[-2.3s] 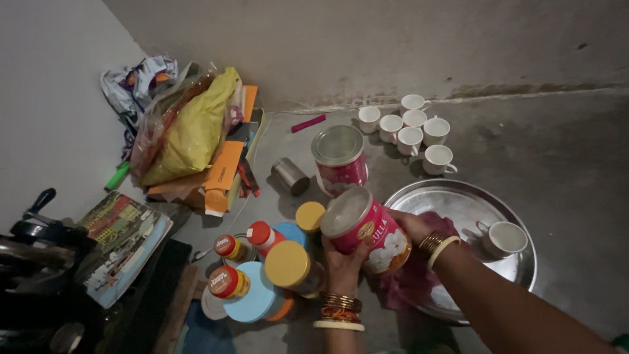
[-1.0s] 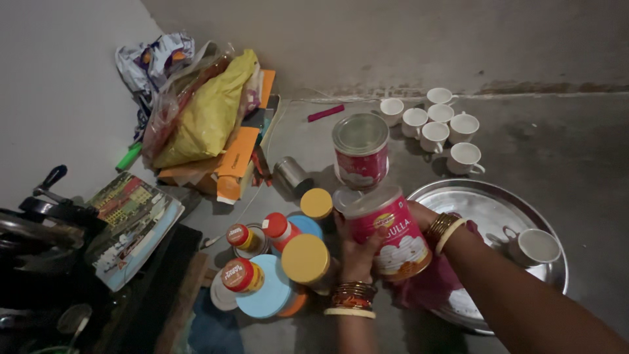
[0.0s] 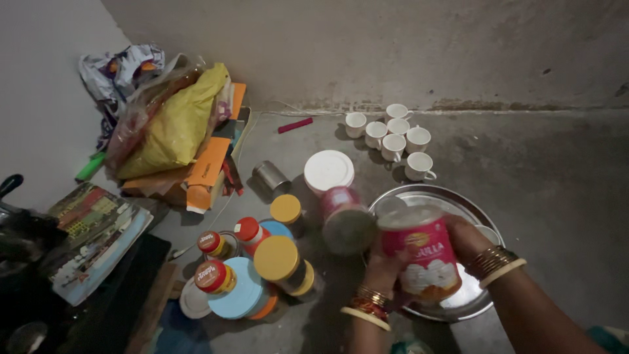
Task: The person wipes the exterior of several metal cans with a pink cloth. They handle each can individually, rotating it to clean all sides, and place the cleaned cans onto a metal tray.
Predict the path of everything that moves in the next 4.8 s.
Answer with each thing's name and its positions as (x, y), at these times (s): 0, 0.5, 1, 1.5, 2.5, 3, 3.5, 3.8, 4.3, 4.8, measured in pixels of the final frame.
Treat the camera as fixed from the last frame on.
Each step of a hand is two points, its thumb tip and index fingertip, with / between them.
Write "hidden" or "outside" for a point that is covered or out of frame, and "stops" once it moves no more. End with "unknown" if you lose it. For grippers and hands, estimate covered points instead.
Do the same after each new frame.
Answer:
pink rasgulla can with whitish top: (419, 252) (364, 232) (350, 213) (330, 161) (372, 183) (374, 176) (316, 144) (317, 140) (313, 140) (320, 146)
pink rasgulla can with gold interior: (346, 219) (346, 219) (346, 219) (346, 219) (346, 219) (346, 219) (346, 219) (346, 219) (346, 219) (367, 229)
pink cloth: (403, 292) (429, 273) (480, 269) outside outside outside (628, 198) (443, 234) (368, 243) (383, 236)
left hand: (416, 249)/(397, 219) (358, 235)/(341, 213) (362, 215)/(326, 196) (352, 163)/(298, 145) (383, 219)/(367, 163) (390, 199)/(365, 162) (339, 148)/(295, 136) (338, 146)/(294, 131) (333, 150)/(285, 129) (347, 174)/(291, 159)
right hand: (436, 216)/(425, 224) (455, 293)/(453, 287) (504, 219)/(490, 242) (590, 206)/(543, 235) outside/(571, 224) outside/(577, 215) (579, 220)/(518, 216) (482, 235)/(439, 234) (429, 240)/(408, 243) (432, 233)/(409, 222)

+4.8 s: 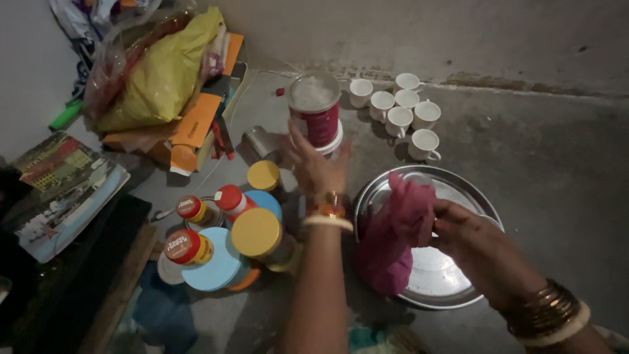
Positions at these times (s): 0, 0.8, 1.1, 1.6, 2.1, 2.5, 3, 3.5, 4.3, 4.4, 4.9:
pink rasgulla can with gold interior: (332, 207) (407, 234) (423, 237) (414, 213) (421, 232) (465, 255) (441, 250) (421, 244) (428, 255) (429, 263) (436, 276)
pink cloth: (397, 233) (517, 241) outside (464, 219) (458, 213) (525, 206) (487, 237) (470, 266) (609, 183) outside (626, 202)
clear plastic lid: hidden (453, 284) (450, 247) (440, 208) (493, 253) (586, 222) (531, 255) (511, 249) (480, 239) stops
left hand: (349, 145)/(288, 122) (404, 221)/(372, 198) (387, 216)/(422, 213) (407, 217)/(445, 205) (412, 221)/(403, 217) (421, 225)/(452, 231) (412, 236)/(433, 250) (408, 247)/(405, 230) (408, 238)/(403, 223) (412, 240)/(407, 227) (405, 245)/(398, 242)
right hand: (438, 221)/(412, 206) (583, 218)/(579, 222) outside (422, 295)/(408, 252) (444, 276)/(465, 187) (530, 243)/(511, 193) (501, 222)/(479, 215) (492, 221)/(472, 229) outside outside outside

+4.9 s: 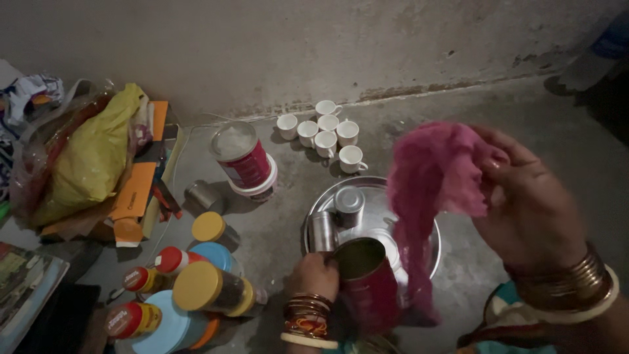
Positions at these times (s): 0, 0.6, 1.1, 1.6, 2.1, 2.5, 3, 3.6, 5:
pink rasgulla can with gold interior: (368, 282) (353, 243) (328, 228) (311, 232) (320, 241) (365, 235) (375, 238) (369, 234) (373, 244)
pink cloth: (432, 187) (370, 242) (371, 225) (347, 245) (356, 211) (362, 237) (369, 264) (375, 289) hidden
left hand: (331, 262)/(327, 261) (339, 239)/(335, 220) (309, 240)/(323, 227) (281, 233)/(314, 211) (292, 238)/(324, 221) (342, 240)/(356, 231) (330, 235)/(337, 229) (326, 244)/(341, 224) (348, 249)/(349, 223)
right hand: (496, 165)/(476, 134) (368, 269)/(355, 254) (360, 270)/(336, 252) (362, 253)/(350, 240) (427, 210)/(388, 213) (374, 232)/(361, 238) (361, 247)/(349, 248) (372, 237)/(360, 244) (381, 238)/(368, 238)

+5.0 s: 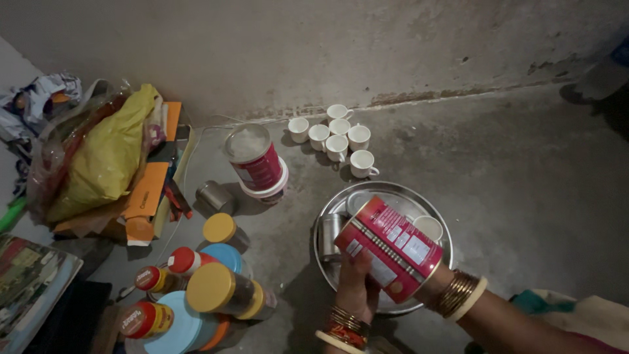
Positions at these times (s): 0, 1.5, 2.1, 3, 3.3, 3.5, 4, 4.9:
pink rasgulla can with gold interior: (389, 249) (348, 232) (360, 241) (383, 243) (384, 247) (391, 229) (371, 244) (386, 237)
pink cloth: hidden (389, 245) (405, 246) (399, 304) (404, 294) (408, 287) (407, 292) (405, 301)
left hand: (365, 253)/(364, 227) (331, 242)/(350, 231) (338, 242)/(353, 232) (364, 254)/(377, 236) (366, 248)/(353, 236) (344, 247)/(352, 229) (342, 251)/(353, 231) (354, 256)/(381, 241)
right hand: (395, 242)/(381, 242) (396, 229)/(374, 237) (389, 274)/(378, 262) (381, 248)/(373, 246) (372, 279)/(366, 261) (385, 247)/(378, 246) (374, 282)/(363, 264) (386, 256)/(384, 265)

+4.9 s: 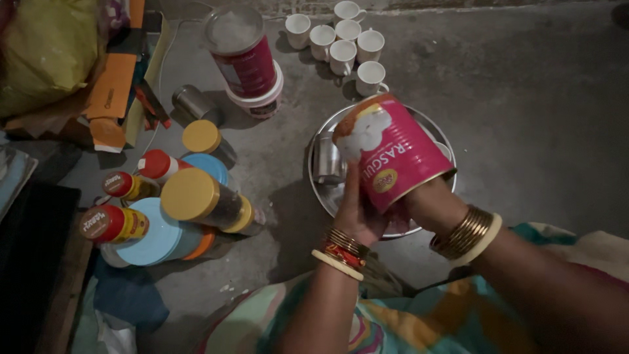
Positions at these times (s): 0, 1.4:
pink rasgulla can with gold interior: (392, 151) (326, 147)
pink cloth: (398, 220) (408, 180)
left hand: (356, 167)/(383, 157) (343, 160)/(290, 142)
right hand: (386, 175)/(381, 185) (411, 143)/(388, 148)

